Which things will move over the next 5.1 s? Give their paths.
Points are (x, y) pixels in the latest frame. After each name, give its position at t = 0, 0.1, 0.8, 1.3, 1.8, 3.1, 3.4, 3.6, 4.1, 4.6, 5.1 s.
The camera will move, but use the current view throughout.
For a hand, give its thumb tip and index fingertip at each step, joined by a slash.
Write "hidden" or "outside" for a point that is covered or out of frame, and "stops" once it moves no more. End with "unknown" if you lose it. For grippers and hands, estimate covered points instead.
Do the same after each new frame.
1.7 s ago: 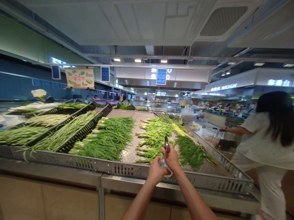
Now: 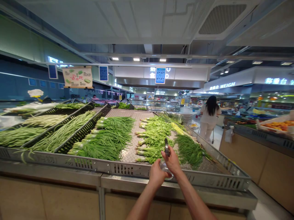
clear spray bottle with black nozzle: (166, 162) (166, 160) (181, 172) (182, 181) (171, 180) (171, 169) (169, 166) (169, 165) (168, 161) stops
left hand: (170, 176)/(164, 162) (171, 174)/(164, 160) (187, 192)/(179, 175) (187, 202)/(177, 183) (176, 202)/(167, 182) (176, 189)/(168, 168) (174, 184)/(165, 164) (174, 181)/(165, 162) (173, 178)/(165, 160) stops
right hand: (162, 151)/(164, 146) (162, 149)/(164, 146) (176, 160)/(176, 154) (176, 167)/(176, 161) (166, 167)/(167, 158) (167, 157)/(168, 151) (164, 153)/(165, 149) (164, 151)/(165, 147) (164, 149)/(165, 145) (164, 148)/(165, 146) (165, 148)/(167, 144)

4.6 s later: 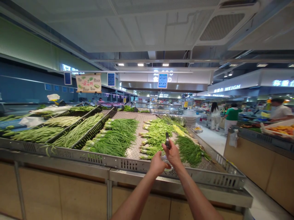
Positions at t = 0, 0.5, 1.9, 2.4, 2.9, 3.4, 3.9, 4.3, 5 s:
clear spray bottle with black nozzle: (166, 155) (168, 155) (170, 153) (170, 156) (166, 159) (166, 159) (171, 160) (171, 161) (167, 162)
right hand: (163, 144)/(164, 142) (164, 144)/(166, 141) (167, 143)/(168, 140) (166, 144)/(168, 142) (161, 147)/(162, 146) (163, 147)/(164, 144) (167, 147)/(169, 146) (168, 149)/(170, 145) (163, 150)/(165, 147)

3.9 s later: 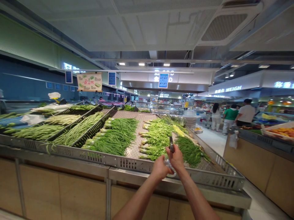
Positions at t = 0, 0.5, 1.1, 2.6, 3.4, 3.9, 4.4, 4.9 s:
clear spray bottle with black nozzle: (170, 159) (171, 161) (166, 162) (168, 179) (173, 198) (174, 191) (170, 177) (166, 167)
left hand: (174, 174)/(168, 160) (174, 177)/(168, 162) (170, 178)/(164, 163) (172, 198)/(168, 180) (177, 216)/(174, 198) (178, 212)/(175, 191) (172, 194)/(169, 176) (169, 184)/(165, 166)
right hand: (166, 147)/(168, 146) (167, 149)/(169, 145) (162, 150)/(164, 147) (164, 167)/(165, 163) (168, 183)/(170, 177) (171, 178)/(174, 171) (166, 164)/(169, 160) (163, 157)/(167, 151)

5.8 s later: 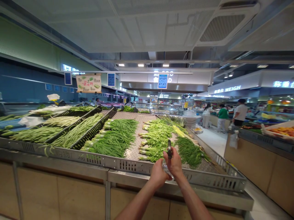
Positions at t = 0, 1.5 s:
clear spray bottle with black nozzle: (168, 163) (163, 160)
left hand: (171, 179)/(166, 162) (168, 174)/(162, 158)
right hand: (164, 152)/(168, 148) (159, 148)/(161, 143)

